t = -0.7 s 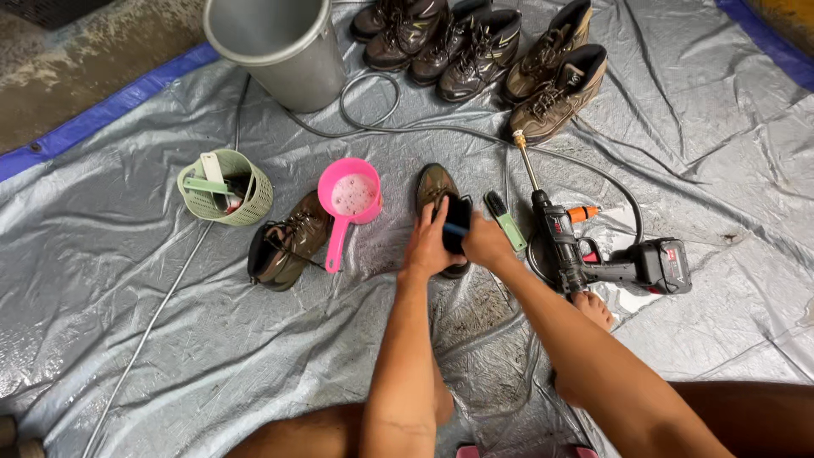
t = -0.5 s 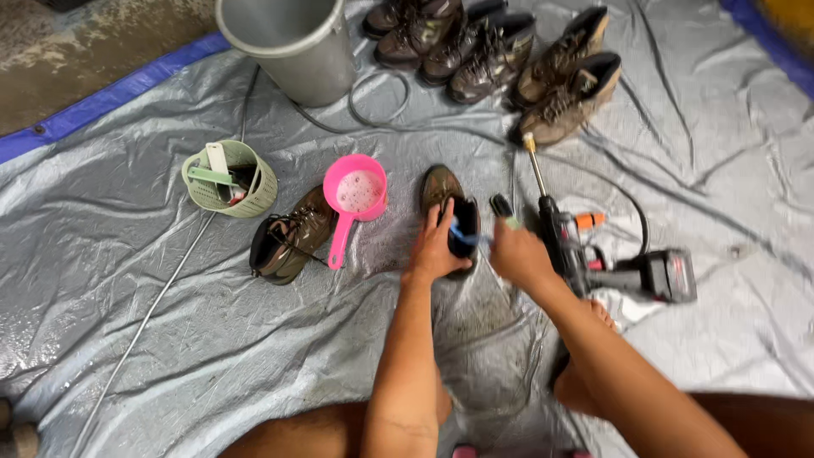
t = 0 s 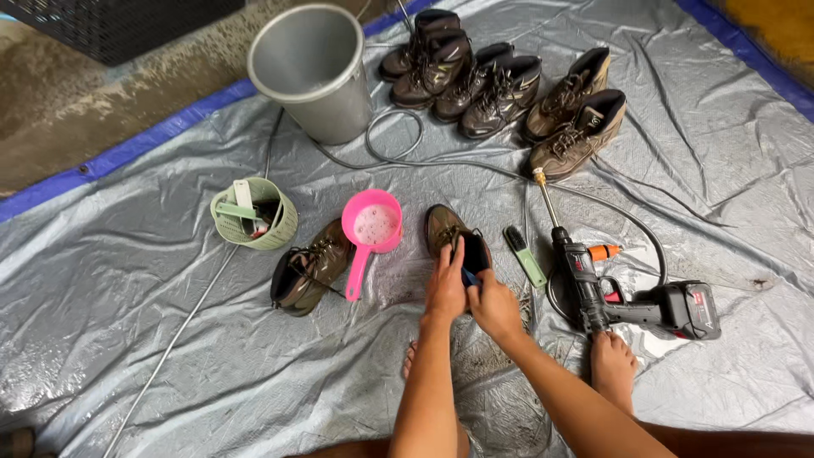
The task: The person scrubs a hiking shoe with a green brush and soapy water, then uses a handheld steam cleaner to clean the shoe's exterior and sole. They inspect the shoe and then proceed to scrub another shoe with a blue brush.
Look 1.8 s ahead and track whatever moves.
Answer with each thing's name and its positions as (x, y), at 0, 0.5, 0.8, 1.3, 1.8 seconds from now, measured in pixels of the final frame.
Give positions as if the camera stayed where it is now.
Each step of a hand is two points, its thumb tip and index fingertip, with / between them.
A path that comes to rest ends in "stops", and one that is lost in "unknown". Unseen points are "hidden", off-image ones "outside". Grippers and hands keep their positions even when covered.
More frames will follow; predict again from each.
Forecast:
blue brush: (469, 277) (470, 260) (475, 262) (477, 270) (472, 251)
right hand: (472, 288)/(479, 282) (471, 267)/(472, 279) (474, 268)/(473, 274) (483, 276)/(476, 287) (471, 249)/(469, 258)

